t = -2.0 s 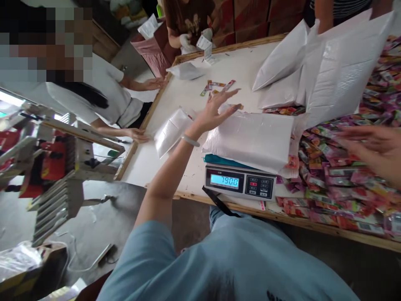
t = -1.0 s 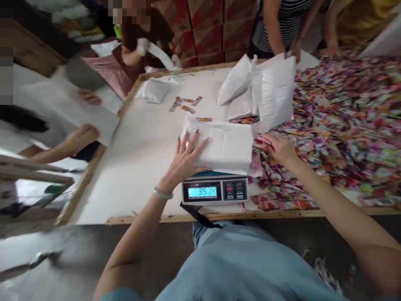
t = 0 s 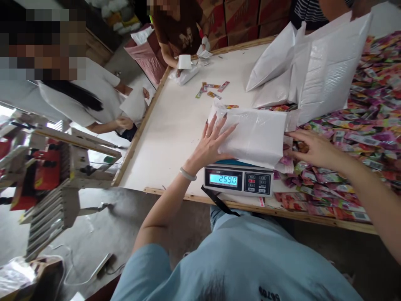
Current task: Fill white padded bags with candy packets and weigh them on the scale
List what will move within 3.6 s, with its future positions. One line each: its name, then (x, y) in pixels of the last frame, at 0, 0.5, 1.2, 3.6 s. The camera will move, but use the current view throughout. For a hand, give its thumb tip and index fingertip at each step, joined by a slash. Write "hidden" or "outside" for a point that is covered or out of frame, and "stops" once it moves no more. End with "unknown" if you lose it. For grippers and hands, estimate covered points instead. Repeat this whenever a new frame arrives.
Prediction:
white padded bag: (251, 136) (249, 137) (243, 132) (241, 132)
left hand: (235, 158)/(236, 126) (239, 159)/(242, 127) (238, 154)/(237, 125) (206, 132)/(197, 115)
right hand: (284, 150)/(283, 136) (276, 151)/(274, 146) (279, 136)/(271, 135) (283, 142)/(284, 128)

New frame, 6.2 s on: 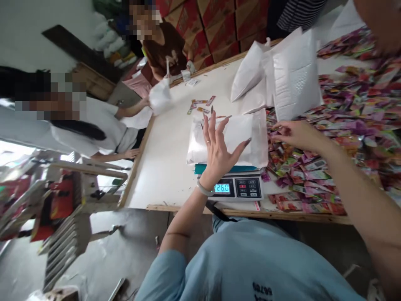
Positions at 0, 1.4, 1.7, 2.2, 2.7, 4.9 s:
white padded bag: (229, 140) (229, 140) (229, 140) (199, 137) hidden (131, 134)
white padded bag: (296, 77) (296, 77) (296, 77) (286, 82) (280, 74) (231, 143)
left hand: (245, 142)/(229, 119) (248, 139)/(243, 117) (255, 148)/(259, 123) (169, 124)/(168, 113) unknown
right hand: (273, 137)/(273, 130) (298, 129)/(309, 116) (291, 128)/(300, 120) (286, 66)/(295, 42) (276, 32)/(283, 39) (261, 136)/(261, 129)

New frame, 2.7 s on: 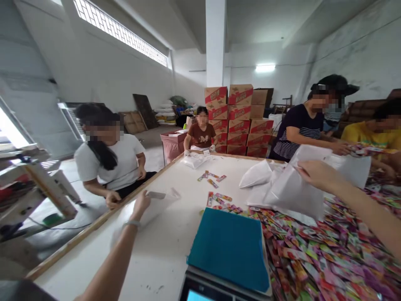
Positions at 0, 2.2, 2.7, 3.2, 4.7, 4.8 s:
white padded bag: (298, 192) (250, 235) (253, 239) (253, 237) (257, 238) (257, 238)
right hand: (296, 169)/(300, 174) (284, 243)/(282, 235) unknown

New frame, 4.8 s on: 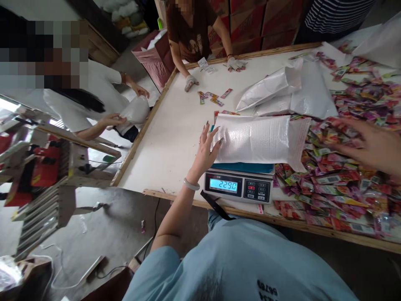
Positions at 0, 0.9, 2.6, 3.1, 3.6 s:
white padded bag: (258, 140) (251, 139) hidden (170, 137) (145, 105)
white padded bag: hidden (328, 91) (313, 86) (246, 131) (254, 137)
handful of colorful candy packets: (335, 134) (273, 149) hidden hidden hidden
left hand: (219, 143)/(220, 128) (268, 172)/(275, 159) unknown
right hand: (318, 143)/(321, 126) (277, 161)/(275, 147) (321, 50)/(327, 55) (269, 96)/(272, 101) (307, 130)/(308, 131)

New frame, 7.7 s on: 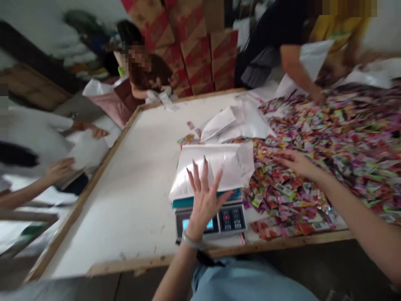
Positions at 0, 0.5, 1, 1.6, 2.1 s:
white padded bag: (214, 169) (214, 169) (210, 176) (213, 175) (213, 175)
left hand: (227, 186)/(219, 167) (209, 186)/(192, 170) (145, 202)/(122, 193) (129, 216)/(109, 203) (148, 199)/(129, 186)
right hand: (276, 159)/(272, 156) (244, 164)/(243, 161) (230, 165)/(233, 164) (282, 158)/(297, 161) (246, 163)/(252, 163)

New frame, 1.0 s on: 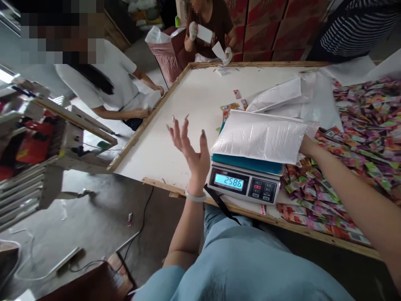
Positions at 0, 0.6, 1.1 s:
left hand: (200, 136)/(188, 119) (188, 142)/(176, 125) (207, 133)/(195, 114)
right hand: (276, 138)/(279, 138) (350, 146)/(372, 154) (302, 138)/(305, 142)

